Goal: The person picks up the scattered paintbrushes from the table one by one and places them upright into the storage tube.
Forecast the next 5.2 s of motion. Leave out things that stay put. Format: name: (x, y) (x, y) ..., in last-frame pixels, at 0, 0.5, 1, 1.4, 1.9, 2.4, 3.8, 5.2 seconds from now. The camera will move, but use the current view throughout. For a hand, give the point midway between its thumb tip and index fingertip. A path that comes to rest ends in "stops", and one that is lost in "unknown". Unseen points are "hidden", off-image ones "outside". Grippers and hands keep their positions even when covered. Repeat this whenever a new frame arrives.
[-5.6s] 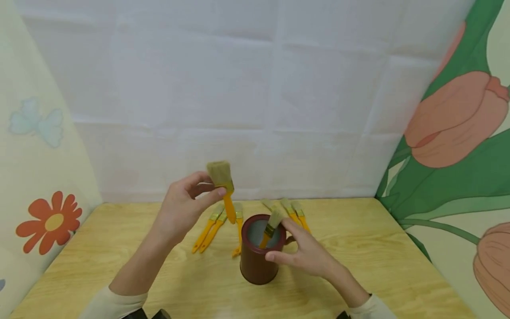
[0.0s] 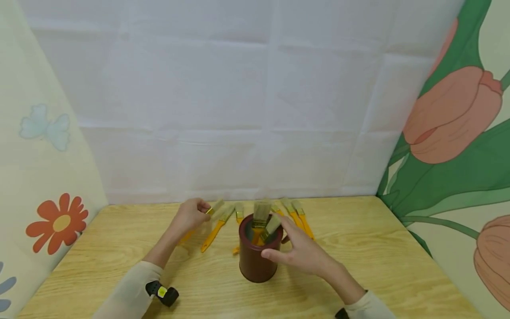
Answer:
yellow-handled paintbrush: (202, 221) (208, 207) (229, 200) (239, 202) (252, 210) (249, 209) (254, 224) (252, 224)
left hand: (201, 214) (207, 199) (218, 196) (225, 195) (237, 203) (237, 203) (242, 216) (223, 204)

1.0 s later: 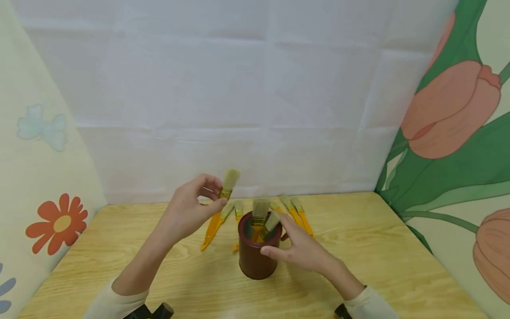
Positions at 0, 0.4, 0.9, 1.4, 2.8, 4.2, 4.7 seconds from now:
yellow-handled paintbrush: (222, 200) (231, 203) (245, 210) (243, 209) (252, 222) stops
left hand: (216, 195) (222, 194) (234, 202) (234, 202) (240, 214) (222, 202) (215, 205)

